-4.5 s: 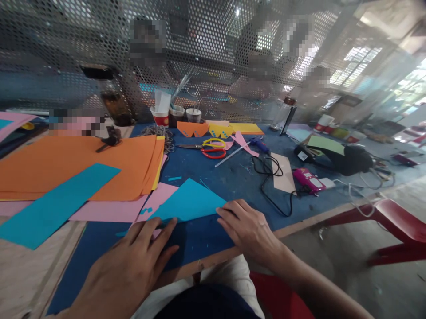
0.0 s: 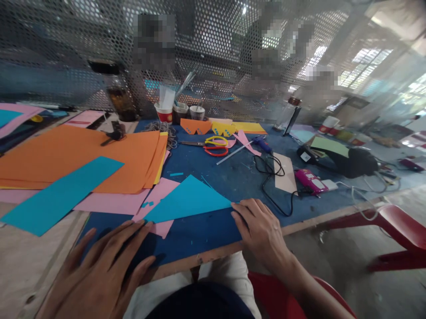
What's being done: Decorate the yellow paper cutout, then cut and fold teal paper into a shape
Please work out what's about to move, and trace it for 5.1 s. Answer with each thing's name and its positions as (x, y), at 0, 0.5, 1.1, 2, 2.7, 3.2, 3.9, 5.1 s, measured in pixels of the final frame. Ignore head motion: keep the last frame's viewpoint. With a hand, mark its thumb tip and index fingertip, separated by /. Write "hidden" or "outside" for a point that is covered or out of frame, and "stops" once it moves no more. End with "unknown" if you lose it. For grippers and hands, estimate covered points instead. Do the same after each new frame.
right hand: (235, 213)/(231, 205) (211, 212)/(211, 213) (208, 212)/(212, 211) (206, 205)/(210, 205) (207, 204)/(211, 203) (196, 221)/(191, 213) (206, 220)/(200, 211) (234, 208)/(225, 202)

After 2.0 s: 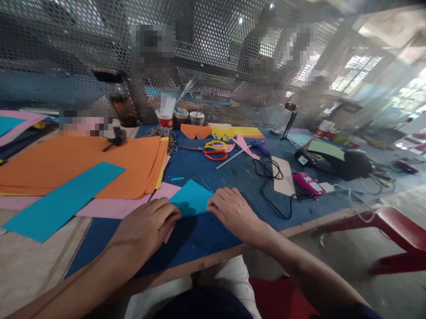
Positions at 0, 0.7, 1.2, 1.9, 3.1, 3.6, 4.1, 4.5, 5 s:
left hand: (181, 212)/(177, 221) (179, 228)/(186, 216) (188, 240)/(188, 218) (187, 245)/(186, 219) (168, 256)/(171, 223) (161, 250)/(166, 226) (163, 229)/(172, 221) (173, 222)/(174, 229) (172, 217)/(167, 233)
right hand: (207, 209)/(211, 209) (208, 208)/(212, 207) (198, 225)/(192, 217) (208, 224)/(201, 215) (234, 212)/(226, 206) (217, 210)/(216, 208) (207, 213)/(209, 215) (208, 216)/(208, 219) (205, 214)/(208, 215)

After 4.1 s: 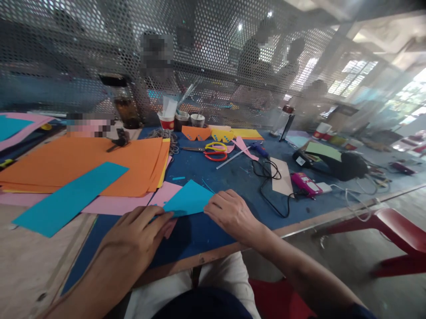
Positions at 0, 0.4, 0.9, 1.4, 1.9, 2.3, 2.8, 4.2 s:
left hand: (164, 225)/(173, 218) (174, 219)/(176, 226) (173, 214)/(168, 230) (165, 220)/(174, 227) (180, 233)/(186, 220) (180, 237)/(186, 219) (178, 243)/(183, 220) (165, 257)/(171, 226)
right hand: (207, 211)/(209, 213) (208, 214)/(208, 216) (205, 211)/(207, 213) (205, 209)/(208, 211) (196, 227)/(189, 218) (210, 221)/(199, 214) (227, 218)/(213, 209) (237, 217)/(222, 209)

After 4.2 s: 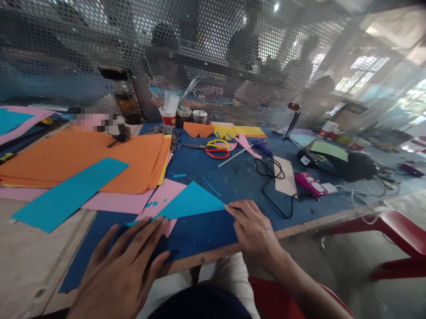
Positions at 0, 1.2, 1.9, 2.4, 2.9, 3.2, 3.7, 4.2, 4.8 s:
teal paper triangle: (193, 201) (193, 202) (198, 204) (211, 210) (216, 212) (217, 212) (214, 212) stops
left hand: (165, 255)/(171, 224) (162, 254)/(168, 225) (169, 254)/(173, 222) (183, 238)/(188, 211) (197, 218)/(198, 199) (199, 211)/(201, 195) stops
right hand: (239, 216)/(223, 208) (241, 218)/(222, 209) (238, 221)/(229, 214) (244, 253)/(237, 239) (236, 260)/(226, 254) (222, 265)/(215, 255) (222, 191)/(219, 190) (198, 177)/(202, 171) (199, 177)/(200, 174)

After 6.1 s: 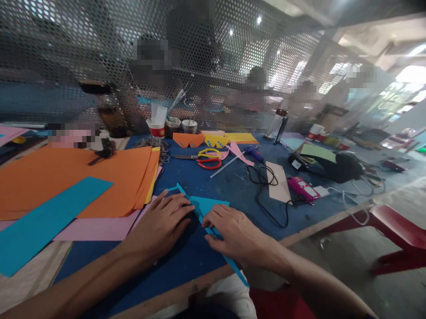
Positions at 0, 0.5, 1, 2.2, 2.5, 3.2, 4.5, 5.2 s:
teal paper triangle: (205, 211) (211, 206) (199, 192) (196, 213) stops
left hand: (187, 216)/(195, 209) (189, 202)/(193, 197) (180, 193)/(184, 195) (190, 279)/(186, 236) (191, 281)/(188, 238) (192, 298)/(189, 240) (185, 275)/(189, 239) (188, 284)/(188, 239)
right hand: (208, 234)/(205, 228) (224, 222)/(220, 225) (218, 202)/(213, 201) (208, 234)/(202, 228) (209, 234)/(202, 227) (212, 232)/(203, 228) (200, 229)/(194, 232) (209, 229)/(207, 231)

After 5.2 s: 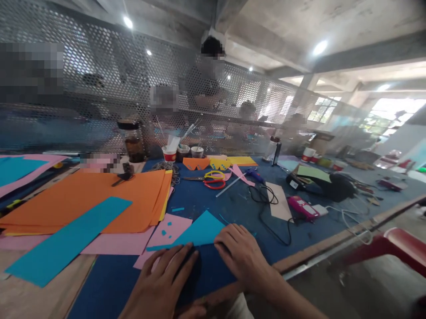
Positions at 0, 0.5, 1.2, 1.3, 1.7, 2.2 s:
left hand: (198, 305)/(198, 255) (197, 301)/(197, 252) (204, 307)/(198, 252) (205, 301)/(199, 251) (188, 277)/(197, 251) (154, 214)/(150, 201)
right hand: (217, 245)/(215, 247) (227, 248)/(221, 246) (214, 254)/(204, 248) stops

